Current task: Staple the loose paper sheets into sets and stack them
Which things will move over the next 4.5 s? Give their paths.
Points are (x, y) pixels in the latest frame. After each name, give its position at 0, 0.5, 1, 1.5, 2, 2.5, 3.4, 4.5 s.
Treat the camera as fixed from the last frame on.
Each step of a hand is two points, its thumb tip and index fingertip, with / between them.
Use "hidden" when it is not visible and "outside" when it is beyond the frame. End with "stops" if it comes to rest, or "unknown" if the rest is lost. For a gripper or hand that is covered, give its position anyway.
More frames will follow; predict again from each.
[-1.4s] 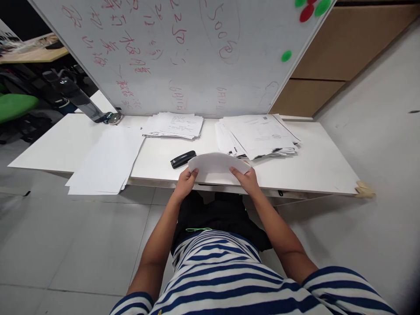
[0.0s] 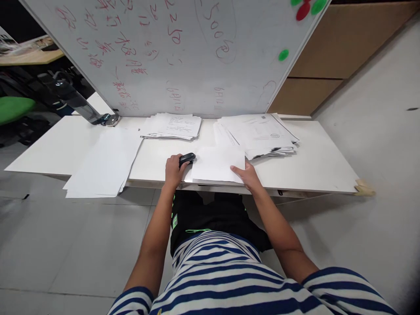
small set of white sheets: (219, 164) (216, 168) (219, 166) (219, 160) (219, 161) (218, 166) (243, 154) (175, 124)
left hand: (187, 161)/(183, 156) (191, 166)/(188, 160) (199, 141)/(195, 141) (204, 145)/(196, 143) (206, 146)/(198, 142) (179, 143)/(182, 148) (179, 150)/(182, 154) (200, 165)/(193, 162)
right hand: (231, 166)/(232, 162) (228, 168)/(230, 162) (233, 163)/(230, 160) (235, 165)/(230, 163) (235, 164)/(230, 163) (234, 166)/(230, 163) (261, 157)/(259, 155) (193, 118)/(197, 111)

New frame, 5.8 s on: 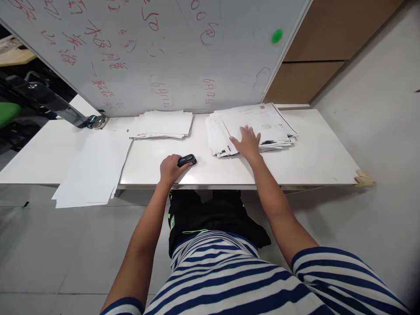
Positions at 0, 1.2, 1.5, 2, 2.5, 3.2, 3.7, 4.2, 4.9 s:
small set of white sheets: (253, 125) (249, 145) (230, 162) (230, 172) (229, 170) (211, 183) (217, 171) (207, 198) (219, 198)
left hand: (190, 163)/(182, 162) (216, 168)/(213, 154) (228, 166)/(223, 148) (221, 169)/(222, 153) (219, 169)/(224, 158) (206, 176)/(194, 150) (200, 172)/(196, 166) (182, 191)/(178, 188) (207, 192)/(205, 194)
right hand: (231, 137)/(239, 129) (256, 151)/(254, 146) (229, 166)/(219, 160) (233, 164)/(223, 162) (234, 168)/(225, 161) (248, 181)/(238, 177) (234, 166)/(234, 165) (241, 193)/(243, 187) (236, 196)/(235, 195)

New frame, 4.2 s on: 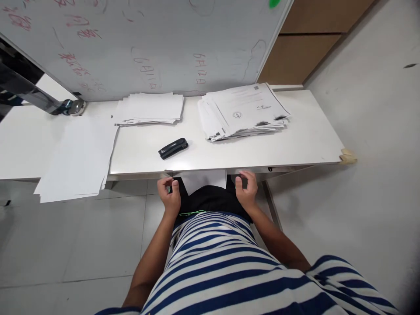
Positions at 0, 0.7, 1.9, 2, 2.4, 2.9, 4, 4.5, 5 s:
small set of white sheets: (203, 180) (215, 181) (216, 146) (219, 146) (214, 144) (210, 150) (210, 152) (210, 152) (231, 144)
left hand: (177, 177)/(173, 174) (202, 178)/(200, 179) (184, 147)/(183, 144) (180, 145)/(175, 138) (181, 147)/(174, 146) (182, 149)/(176, 146) (193, 132)/(189, 131) (171, 136)/(172, 133) (182, 150)/(177, 143)
right hand: (236, 176)/(237, 170) (231, 179)/(230, 179) (236, 155)/(233, 156) (238, 153)/(236, 153) (234, 147)/(230, 145) (230, 150)/(226, 146) (229, 150)/(224, 146) (231, 150)/(226, 145) (254, 148)/(251, 144)

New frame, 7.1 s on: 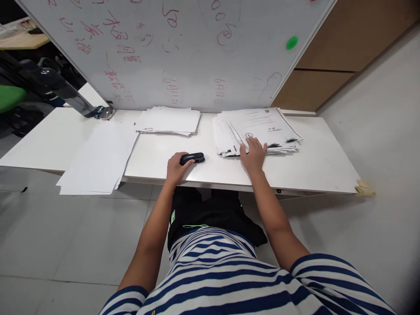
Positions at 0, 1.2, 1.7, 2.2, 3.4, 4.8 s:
large set of white sheets: (261, 127) (254, 130) (252, 129) (244, 123) (224, 126) (212, 129)
left hand: (192, 160)/(188, 155) (193, 160)/(188, 154) (192, 160)/(188, 154) (187, 158)/(180, 149) (204, 148)/(200, 140) (209, 154)/(205, 149)
right hand: (242, 145)/(244, 139) (245, 158)/(240, 147) (247, 153)/(241, 149) (274, 136)/(260, 134) (249, 141)/(242, 143) (241, 174)/(242, 162)

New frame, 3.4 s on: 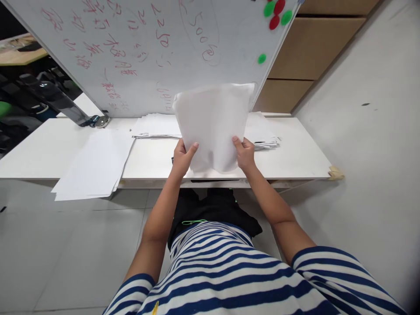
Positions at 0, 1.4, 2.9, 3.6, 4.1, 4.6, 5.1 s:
black stapler: hidden (180, 158) (183, 156) (166, 154) (166, 156) (163, 154) (163, 158)
large set of white sheets: (214, 125) (204, 129) (218, 171) (193, 174) (190, 177) (192, 175) (227, 162)
left hand: (197, 142)/(194, 137) (202, 150)/(199, 147) (185, 160)/(183, 154) (170, 141)/(169, 143) (171, 146)/(171, 146) (160, 138)/(162, 136) (158, 147)/(163, 151)
right hand: (235, 135)/(230, 138) (232, 165)/(232, 156) (246, 175)/(243, 173) (220, 178)/(216, 177) (216, 183)/(213, 187) (217, 179)/(213, 181) (258, 165)/(256, 167)

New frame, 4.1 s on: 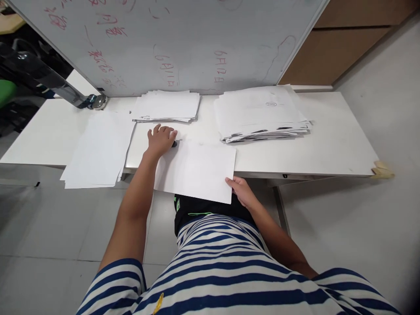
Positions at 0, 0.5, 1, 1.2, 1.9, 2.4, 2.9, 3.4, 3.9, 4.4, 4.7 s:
black stapler: (169, 144) (165, 143) (166, 147) (166, 144) (161, 145) stops
large set of white sheets: (196, 171) (198, 169) (241, 156) (231, 157) (178, 120) (84, 126) (99, 152) (95, 149) stops
left hand: (174, 132)/(175, 132) (161, 124)/(163, 120) (159, 134)/(165, 137) (159, 135)/(164, 138) (186, 178)/(185, 165) (85, 164)/(85, 163) (79, 166)/(67, 167) (129, 153)/(119, 145) (226, 154)/(227, 145) (219, 148)/(220, 147) (218, 146)/(220, 147)
right hand: (225, 178)/(222, 180) (227, 174)/(222, 175) (282, 162)/(278, 164) (269, 165)/(267, 166) (207, 170)/(207, 162) (210, 160)/(212, 146) (218, 152)/(219, 142) (238, 131)/(239, 122) (242, 123)/(243, 116) (245, 126)/(247, 114) (241, 127)/(245, 115)

